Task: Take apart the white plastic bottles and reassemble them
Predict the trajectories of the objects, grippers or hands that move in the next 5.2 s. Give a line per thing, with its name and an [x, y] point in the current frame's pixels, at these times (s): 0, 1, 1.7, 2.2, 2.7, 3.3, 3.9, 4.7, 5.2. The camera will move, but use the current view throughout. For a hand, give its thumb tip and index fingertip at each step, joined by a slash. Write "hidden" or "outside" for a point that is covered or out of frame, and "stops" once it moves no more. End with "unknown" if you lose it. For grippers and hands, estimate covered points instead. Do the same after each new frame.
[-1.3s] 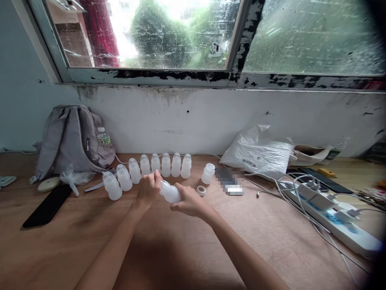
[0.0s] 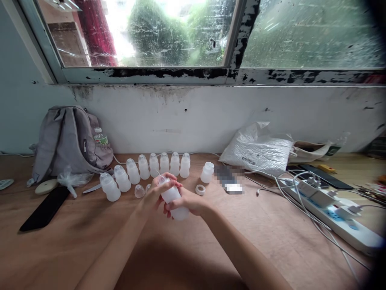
white plastic bottle body: [176, 204] [167, 191] [167, 185] [183, 167] [191, 169] [196, 170] stops
white screw collar ring: [166, 187] [153, 179] [149, 180] [162, 178] [164, 179] [166, 185] [171, 176] [175, 185] [186, 186]
clear silicone bottle nipple: hidden [148, 174] [156, 176] [161, 177] [164, 178] [166, 184] [171, 176] [171, 188] [163, 187]
left hand: [173, 180]/[176, 179] [159, 170]/[159, 172] [145, 165]/[145, 167] [177, 178]/[168, 172] [170, 180]/[165, 175] [170, 189]/[167, 182] [175, 180]/[172, 173] [170, 184]/[174, 183] [165, 187]/[166, 184]
right hand: [168, 206]/[161, 194] [166, 187]/[161, 188] [171, 193]/[170, 180] [178, 174]/[176, 167] [197, 164]/[198, 164] [199, 167]/[198, 162] [181, 169]/[176, 168] [173, 192]/[174, 182] [188, 191]/[184, 182]

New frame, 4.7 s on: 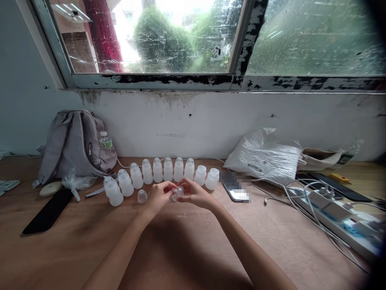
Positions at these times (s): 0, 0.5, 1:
white screw collar ring: [180, 192] [190, 193] [193, 198]
clear silicone bottle nipple: [175, 195] [167, 193] [169, 197]
left hand: [174, 190]/[178, 189] [169, 194]/[170, 190] [169, 198]/[170, 196]
right hand: [178, 199]/[178, 189] [192, 198]/[188, 189] [196, 202]/[193, 194]

